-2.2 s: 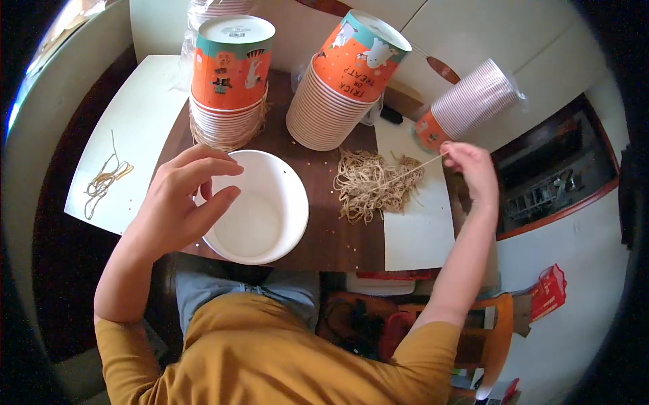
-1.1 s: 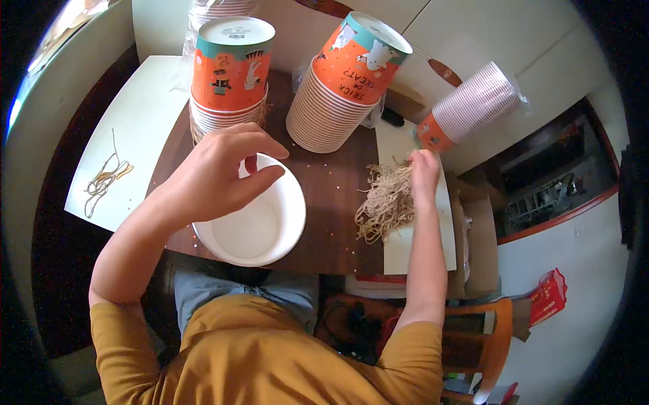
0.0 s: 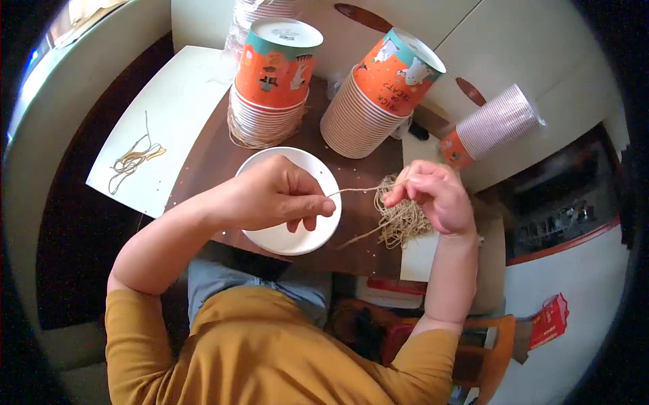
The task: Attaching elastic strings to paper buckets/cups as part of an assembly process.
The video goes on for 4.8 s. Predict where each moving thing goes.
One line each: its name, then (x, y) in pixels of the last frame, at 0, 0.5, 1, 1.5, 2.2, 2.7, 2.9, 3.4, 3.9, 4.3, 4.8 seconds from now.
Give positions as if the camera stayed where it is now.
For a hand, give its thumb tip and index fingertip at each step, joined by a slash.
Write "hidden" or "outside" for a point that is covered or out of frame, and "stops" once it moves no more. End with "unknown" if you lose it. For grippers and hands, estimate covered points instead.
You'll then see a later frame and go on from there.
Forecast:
orange Halloween paper bucket: (289, 200) (289, 200) (289, 200) (286, 203) (312, 210) (312, 211) (313, 210) (313, 210) (313, 210) (316, 213) (310, 205)
tan string: (370, 189) (325, 212) (308, 218) (337, 217) (291, 183) (284, 186) (282, 186) (282, 185) (279, 184) (274, 188) (288, 231)
left hand: (334, 207)/(322, 219) (321, 205)/(305, 232) (305, 222)/(299, 237) (302, 167)/(310, 150) (258, 178)/(260, 177) (263, 184)/(269, 175) (264, 185)/(271, 176) (263, 186)/(270, 176) (264, 187)/(272, 177) (267, 190)/(269, 186) (255, 220)/(260, 222)
right hand: (412, 176)/(405, 185) (318, 218)/(312, 195) (313, 226)/(312, 216) (338, 217)/(340, 216) (292, 183)/(293, 187) (284, 184)/(285, 190) (282, 183)/(283, 189) (280, 182)/(283, 188) (279, 181)/(282, 189) (277, 187)/(281, 194) (306, 272)/(315, 227)

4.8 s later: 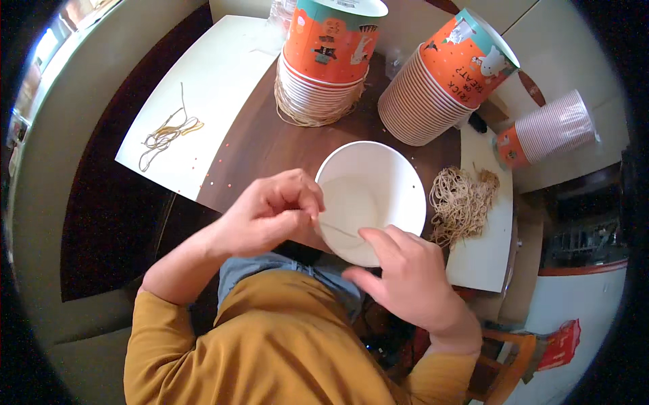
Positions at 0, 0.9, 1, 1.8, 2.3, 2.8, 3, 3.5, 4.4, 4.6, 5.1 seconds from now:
orange Halloween paper bucket: (369, 202) (361, 187) (365, 187) (318, 165) (310, 171) (310, 169) (310, 166) (305, 164) (304, 159) (302, 158) (302, 152)
tan string: (341, 231) (336, 274) (343, 256) (315, 237) (306, 239) (308, 234) (315, 227) (314, 225) (319, 215) stops
left hand: (304, 217)/(310, 218) (320, 253)/(336, 241) (321, 253)/(336, 245) (313, 234)/(311, 229) (299, 235)/(296, 232) (297, 235)/(300, 227) (301, 239)/(305, 227) (308, 236)/(306, 230) (298, 228)/(300, 223) stops
right hand: (355, 276)/(371, 227) (365, 252)/(372, 238) (357, 245)/(354, 227) (321, 232)/(321, 222) (320, 231)/(311, 225) (323, 223)/(309, 219) (324, 221)/(309, 215) (325, 217)/(311, 210) (335, 211)/(336, 206) (330, 221)/(337, 211) (327, 216)/(331, 211)

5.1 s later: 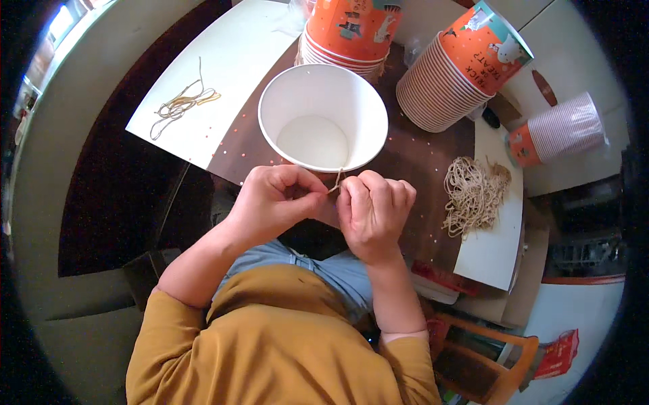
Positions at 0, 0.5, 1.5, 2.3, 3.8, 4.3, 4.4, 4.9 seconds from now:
orange Halloween paper bucket: (322, 120) (323, 122) (371, 169) (371, 169) (370, 173) (373, 177) (380, 174) (393, 151)
tan string: (337, 183) (319, 199) (418, 129) (355, 157) (366, 186) (364, 185) (363, 177) (424, 140)
left hand: (315, 195)/(317, 192) (318, 228)/(310, 242) (359, 127)/(337, 158) (354, 156)/(350, 182) (323, 124)/(330, 126) (325, 133)/(333, 130) (327, 138)/(336, 135) (337, 164)/(331, 161)
right hand: (345, 186)/(350, 181) (328, 203)/(324, 188) (433, 130)/(419, 141) (355, 164)/(349, 155) (351, 132)/(349, 141) (342, 132)/(342, 140) (343, 136)/(342, 144) (350, 183)/(361, 150)

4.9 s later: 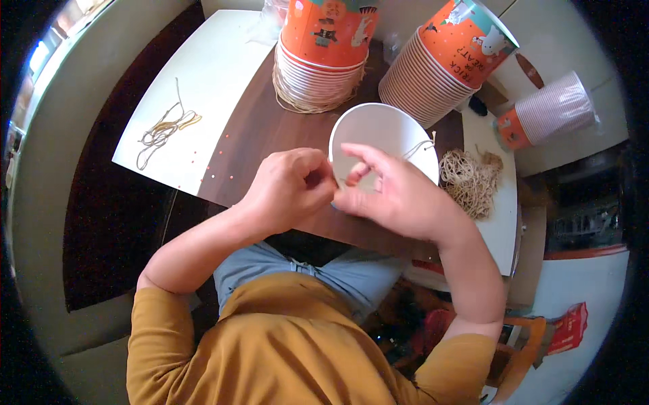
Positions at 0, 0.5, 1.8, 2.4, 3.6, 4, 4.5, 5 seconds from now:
orange Halloween paper bucket: (383, 162) (377, 176) (369, 192) (300, 149) (300, 145) (301, 144) (301, 147) (293, 150)
tan string: (414, 149) (402, 157) (327, 230) (287, 179) (298, 174) (296, 173) (295, 178) (280, 170)
left hand: (327, 182)/(321, 178) (332, 190)/(333, 199) (307, 234)/(313, 230) (295, 212)/(292, 203) (292, 214)/(289, 209) (288, 213)/(286, 208) (284, 212)/(283, 204) (281, 209)/(279, 203)
right hand: (342, 202)/(351, 163) (372, 236)/(383, 219) (333, 248)/(336, 241) (314, 211)/(298, 202) (322, 199)/(312, 196) (311, 198)/(298, 197) (318, 202)/(322, 198) (322, 213)/(339, 190)

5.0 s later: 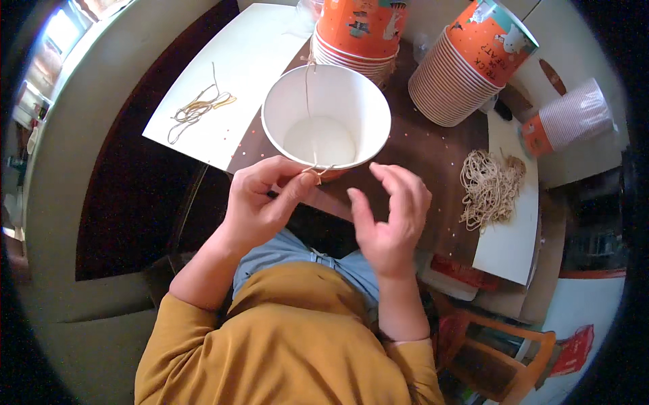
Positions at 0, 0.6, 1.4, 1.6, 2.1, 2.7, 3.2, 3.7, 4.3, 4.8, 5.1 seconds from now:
orange Halloween paper bucket: (327, 120) (347, 145) (320, 64) outside (378, 8) stops
orange Halloween paper bucket: (492, 40) (492, 40) (492, 40) (492, 40) (492, 40) (492, 40) (527, 17) (446, 89) (389, 161) stops
tan string: (312, 144) (289, 142) (413, 142) (356, 168) hidden hidden hidden hidden hidden hidden hidden
tan string: hidden hidden hidden hidden hidden hidden hidden hidden (503, 158) (556, 125) (577, 149)
left hand: (310, 181)/(308, 176) (292, 160)/(279, 177) (219, 96)/(236, 61) outside (376, 39)/outside (404, 125)/(403, 79) (404, 133)/(400, 95) (381, 69)/(385, 56) (328, 124)/(328, 90) (462, 107)/(464, 87) (501, 139)/(505, 93)
right hand: (350, 190)/(368, 167) (335, 197)/(345, 194) (422, 113)/(429, 70) (444, 89)/outside (395, 38)/(403, 25) (531, 8)/(540, 1) (543, 4)/(552, 3) (468, 174)/(466, 156) (492, 181)/(489, 174) (576, 125)/(572, 115) (604, 139)/(594, 116)

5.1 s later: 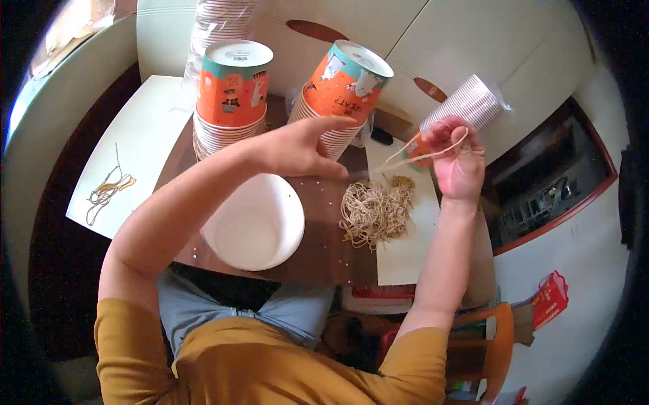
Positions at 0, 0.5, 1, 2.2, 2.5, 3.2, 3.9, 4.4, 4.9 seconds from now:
orange Halloween paper bucket: (253, 221) (253, 221) (253, 221) (253, 221) (253, 221) (253, 221) (253, 221) (272, 223) (257, 212)
tan string: (431, 154) (392, 208) (386, 218) (287, 193) (300, 222) (271, 235) (306, 231) (321, 236) (254, 216)
left hand: (344, 175)/(351, 130) (313, 218)/(311, 224) (355, 219)/(357, 213) (282, 189)/(278, 216) (268, 189)/(269, 215) (251, 243)/(251, 240) (245, 293)/(250, 282) (243, 187)/(246, 178) (241, 217)/(238, 215)
right hand: (462, 131)/(447, 116) (475, 168)/(456, 155) (400, 200)/(380, 183) (278, 200)/(266, 185) (282, 194)/(278, 192) (261, 243)/(257, 222) (273, 285)/(268, 273) (320, 231)/(320, 228) (262, 221)/(261, 216)

